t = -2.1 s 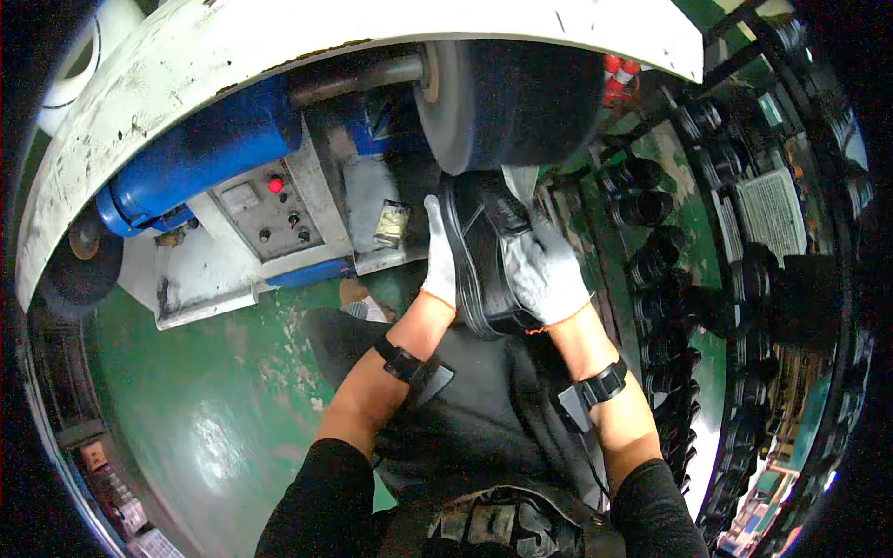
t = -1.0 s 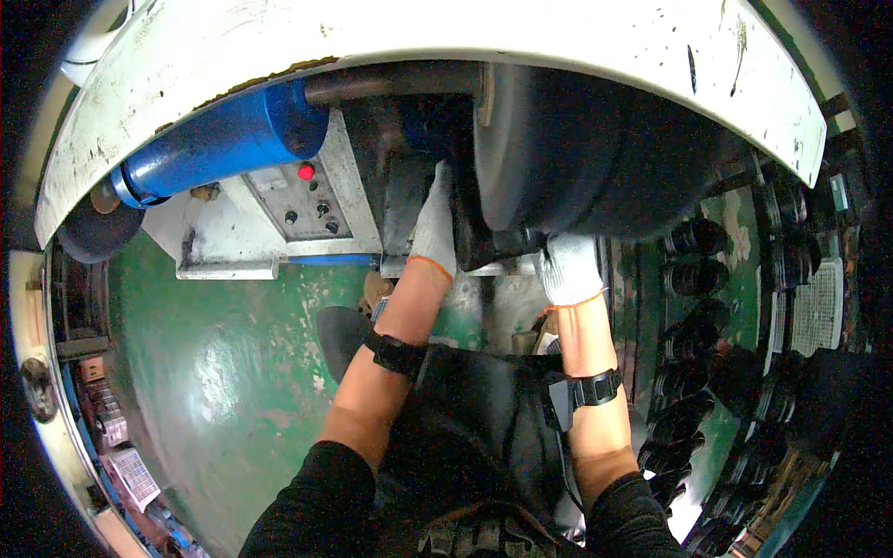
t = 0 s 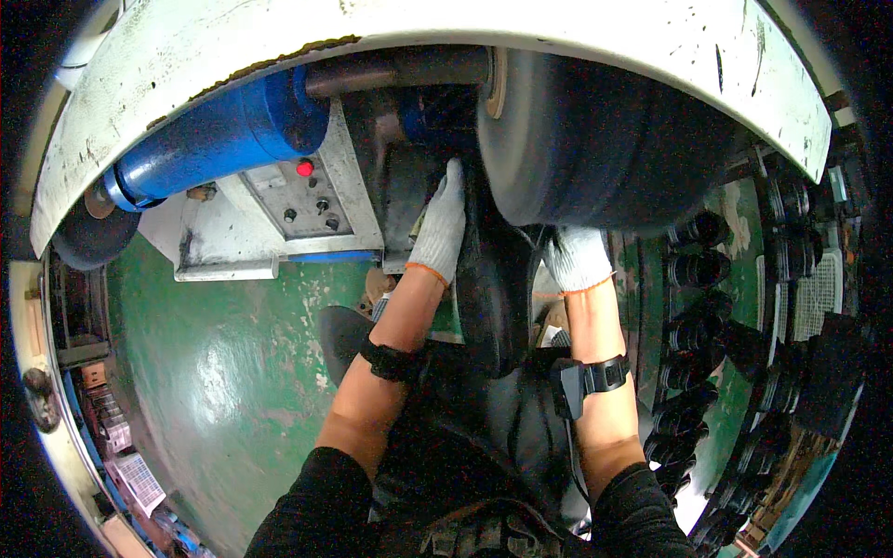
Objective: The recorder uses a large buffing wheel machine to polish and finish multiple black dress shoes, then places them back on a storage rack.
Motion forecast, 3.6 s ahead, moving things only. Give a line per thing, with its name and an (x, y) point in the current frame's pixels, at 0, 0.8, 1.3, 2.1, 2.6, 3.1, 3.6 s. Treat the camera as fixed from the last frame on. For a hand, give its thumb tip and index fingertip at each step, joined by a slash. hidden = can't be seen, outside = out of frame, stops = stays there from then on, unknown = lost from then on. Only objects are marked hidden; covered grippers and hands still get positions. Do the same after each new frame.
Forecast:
black leather dress shoe: (498, 272) (511, 232) (460, 177) (590, 265) (579, 261) (562, 255) (585, 343)
left hand: (451, 165)/(468, 174) (514, 215)/(507, 181) (413, 151)/(439, 128) (543, 199)/(558, 178) (512, 186)/(531, 167) (503, 189)/(539, 180) (540, 234)/(593, 249)
right hand: (557, 205)/(559, 179) (586, 227)/(590, 195) (514, 209)/(518, 172) (615, 226)/(614, 201) (593, 207)/(600, 210) (580, 259)/(589, 239) (579, 366)/(585, 333)

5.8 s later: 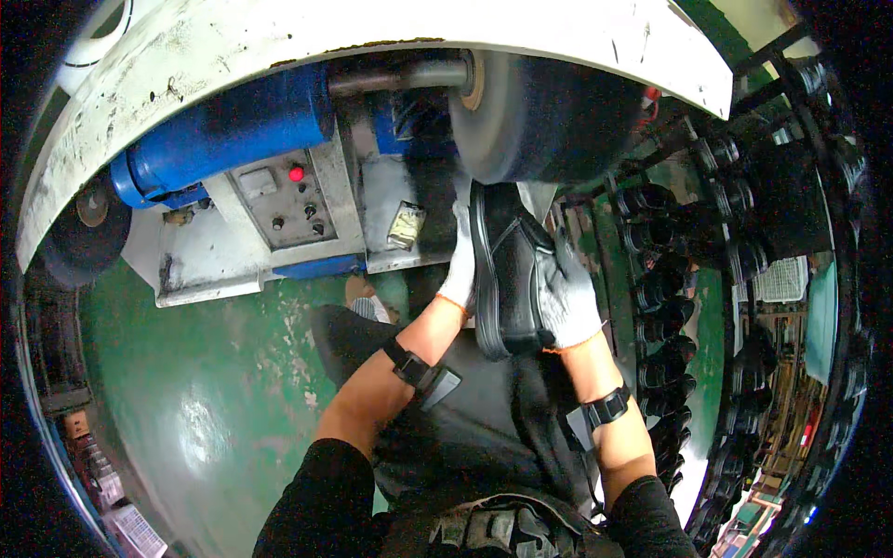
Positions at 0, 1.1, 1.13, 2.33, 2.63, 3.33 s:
black leather dress shoe: (509, 268) (469, 199) (464, 200) (473, 224) (485, 210) (467, 174)
left hand: (462, 201)/(504, 198) (404, 155)/(434, 150) (403, 158)/(430, 152) (443, 177)/(471, 179) (466, 166)/(505, 157) (412, 150)/(437, 134)
right hand: (559, 244)/(533, 228) (492, 213)/(494, 194) (491, 212)/(492, 194) (517, 196)/(523, 166) (536, 198)/(538, 170) (503, 193)/(502, 164)

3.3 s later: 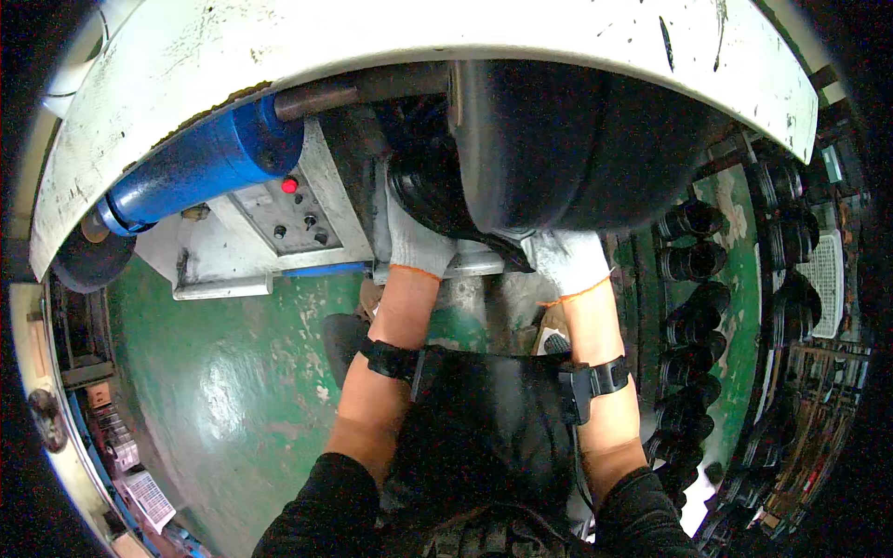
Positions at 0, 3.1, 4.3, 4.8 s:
black leather dress shoe: (449, 209) (757, 403) (784, 373) (784, 373)
black leather dress shoe: (767, 432) (767, 432) (586, 461) (500, 328)
left hand: (405, 163)/(437, 141) (482, 320)/(542, 326) (557, 393)/(594, 384) (462, 283)/(509, 279)
right hand: (515, 212)/(517, 175) (777, 405)/(783, 388) (571, 556)/(595, 534) (524, 357)/(521, 337)

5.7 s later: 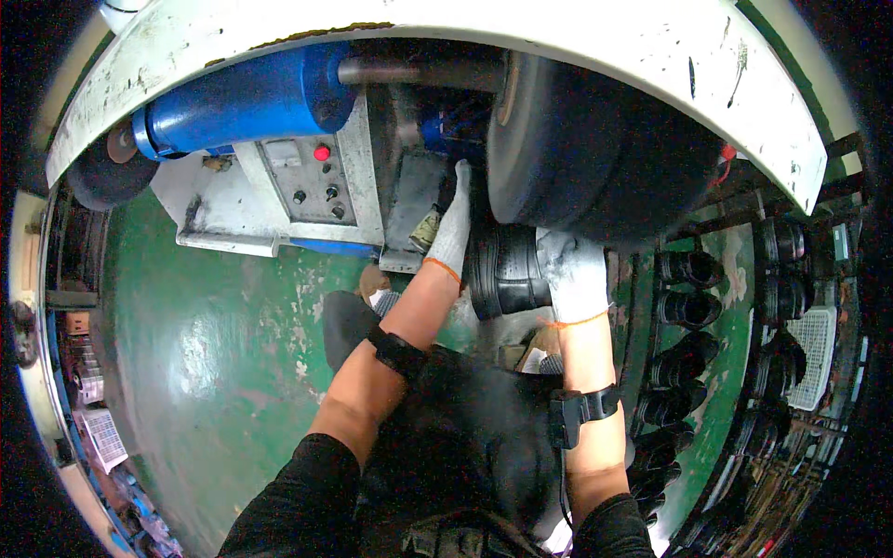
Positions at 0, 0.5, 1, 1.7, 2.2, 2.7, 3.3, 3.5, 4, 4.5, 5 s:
black leather dress shoe: (502, 254) (495, 239) (486, 251) (482, 275) (489, 255) (495, 244) (452, 197) (466, 206) (569, 286) (551, 274) (545, 258)
left hand: (464, 161)/(510, 176) (447, 172)/(468, 170) (448, 177)/(462, 196) (452, 177)/(459, 182) (485, 199)/(519, 200) (508, 241)/(505, 195) (394, 158)/(434, 136) (416, 153)/(458, 137) (512, 197)/(545, 188) (495, 189)/(521, 181) (499, 206)/(538, 202)
right hand: (552, 241)/(558, 224) (529, 238)/(536, 218) (562, 223)/(554, 201) (560, 200)/(551, 188) (590, 210)/(580, 193) (562, 240)/(567, 201) (495, 228)/(497, 198) (511, 211)/(520, 176) (591, 243)/(594, 239) (575, 222)/(578, 208) (537, 258)/(534, 254)

